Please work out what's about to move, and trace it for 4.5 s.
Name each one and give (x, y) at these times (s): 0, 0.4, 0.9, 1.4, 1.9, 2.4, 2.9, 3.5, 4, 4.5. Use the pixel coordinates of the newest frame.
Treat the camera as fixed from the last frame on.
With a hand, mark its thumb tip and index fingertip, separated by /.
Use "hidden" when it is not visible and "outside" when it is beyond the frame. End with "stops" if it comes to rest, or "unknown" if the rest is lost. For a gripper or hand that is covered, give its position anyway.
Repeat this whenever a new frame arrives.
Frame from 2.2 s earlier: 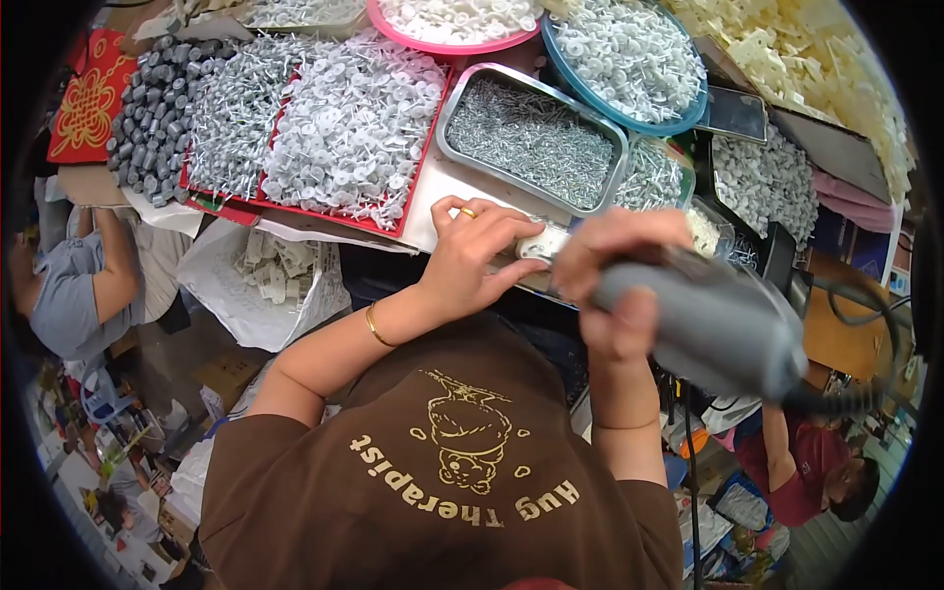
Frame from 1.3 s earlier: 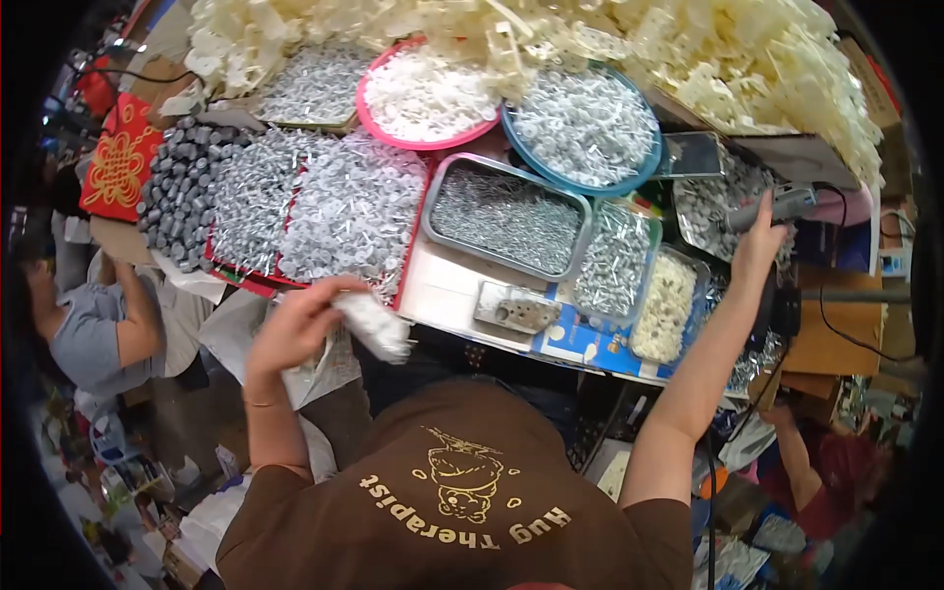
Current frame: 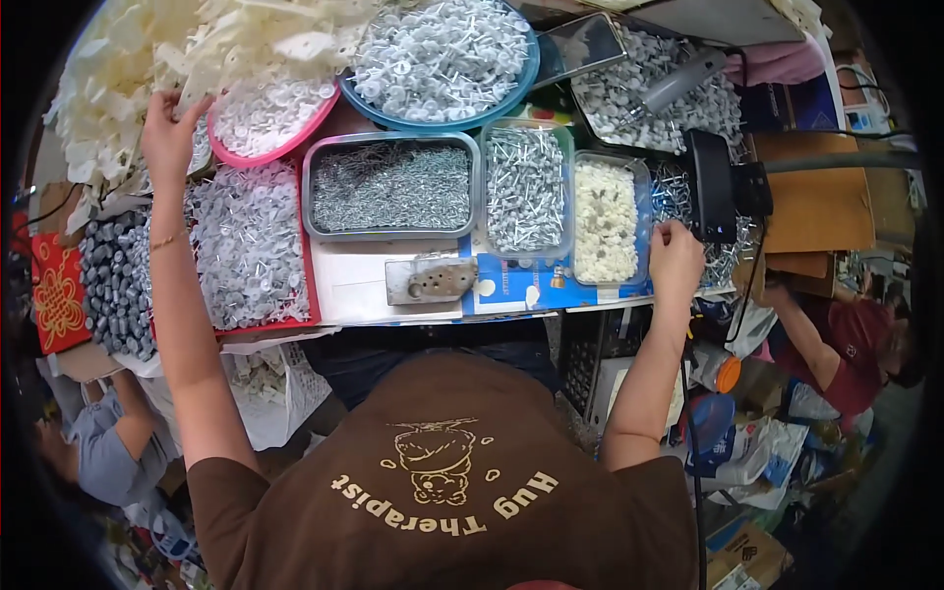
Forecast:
white plastic gearbox base: hidden (175, 135) (421, 269) (455, 280) (445, 279) (445, 277) (444, 285) stops
thin metal rod: hidden (660, 182) (668, 163) (516, 262) hidden hidden hidden hidden hidden hidden
left hand: (202, 100)/(181, 96) (163, 158)/(173, 155) (386, 293)/(385, 275) (443, 306)/(448, 288) (441, 301)/(439, 292) (436, 303)/(431, 291) (278, 232)/(270, 229) (257, 233)/(254, 225) (444, 278)/(439, 272) (450, 284)/(445, 281)
right hand: (659, 230)/(662, 229) (651, 173)/(648, 160) (650, 170)/(650, 150) (526, 265)/(508, 251) (454, 326)/(453, 306) (518, 212)/(527, 207) (553, 222)/(554, 215) (469, 271)/(479, 272) (475, 249)/(473, 239) (452, 78)/(469, 74)

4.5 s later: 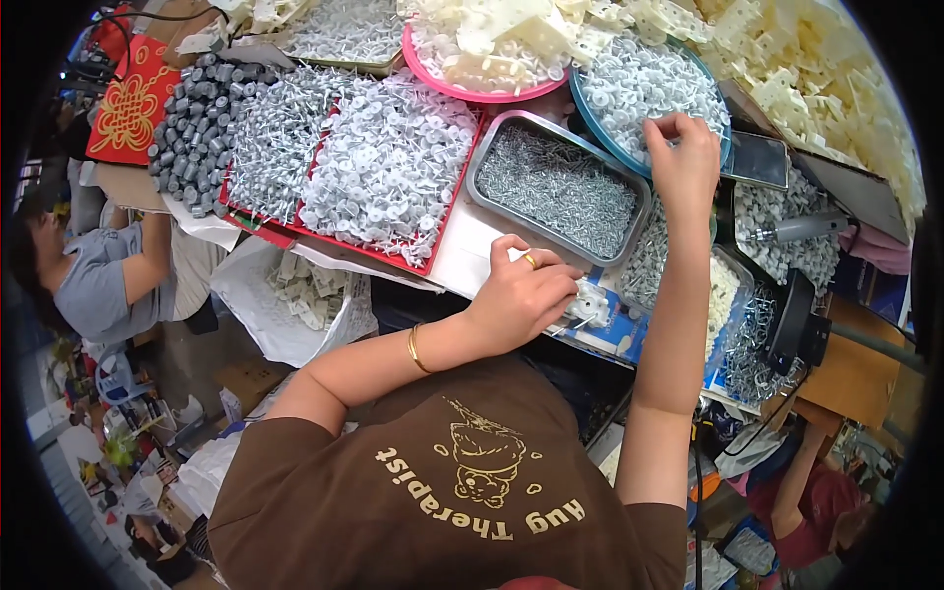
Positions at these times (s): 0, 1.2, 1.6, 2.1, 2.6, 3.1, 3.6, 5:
white plastic gearbox base: (584, 302) (561, 302) (561, 302) (561, 302) (561, 302) (561, 302) (574, 309) (566, 298)
left hand: (568, 298)/(566, 293) (530, 81)/(523, 71) (545, 81)/(543, 71) (543, 242)/(551, 235) (526, 243)/(537, 239) (534, 238)/(544, 237) (567, 293)/(558, 281) (380, 29)/(379, 22)
right hand: (649, 123)/(662, 128) (653, 232)/(660, 215) (659, 238)/(664, 225) (588, 249)/(590, 246) (572, 255)/(579, 254) (579, 225)/(583, 223) (567, 192)/(577, 189) (600, 225)/(607, 225)

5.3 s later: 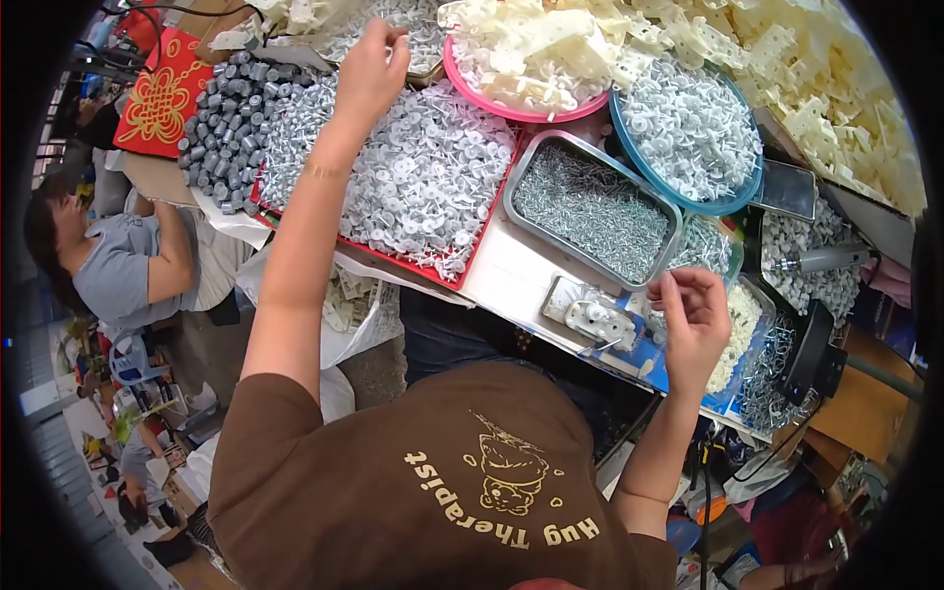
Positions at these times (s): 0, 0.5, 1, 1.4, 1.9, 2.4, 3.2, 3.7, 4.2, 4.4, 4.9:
left hand: (412, 43)/(403, 41) (583, 265)/(582, 250) (567, 333)/(576, 329) (577, 323)/(577, 317) (339, 166)/(341, 148) (306, 148)/(303, 140) (496, 243)/(505, 232) (561, 321)/(574, 317) (563, 309)/(567, 279) (500, 237)/(498, 216) (252, 132)/(240, 127)
right hand: (665, 278)/(669, 273) (617, 265)/(606, 254) (619, 304)/(634, 288) (598, 321)/(600, 300) (635, 314)/(644, 286) (774, 234)/(781, 234) (653, 329)/(657, 327) (600, 326)/(609, 319) (716, 107)/(728, 88) (720, 64)/(728, 36) (712, 219)/(731, 197)

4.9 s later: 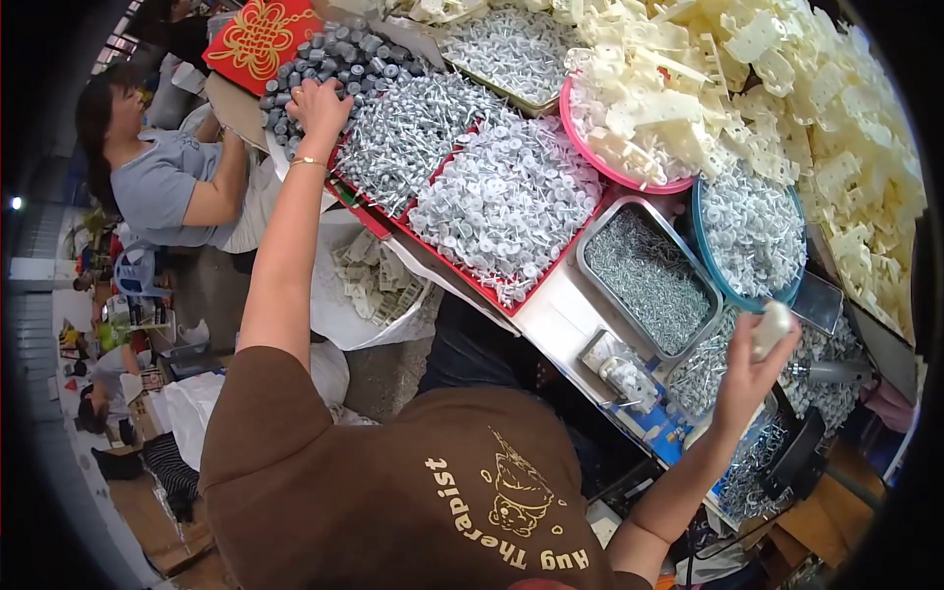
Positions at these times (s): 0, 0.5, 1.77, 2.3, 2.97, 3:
white plastic gearbox cover: (770, 330) (717, 366) (689, 411) (625, 373) stops
left hand: (347, 97)/(336, 88) (352, 78)/(337, 72) (622, 410)/(644, 368) (596, 364)/(601, 353) (604, 388)/(627, 360) (605, 387)/(628, 360)
right hand: (749, 316)/(770, 301) (696, 361)/(714, 343) (686, 411)/(708, 401) (615, 388)/(642, 366) (631, 405)/(656, 379) (632, 404)/(657, 378)

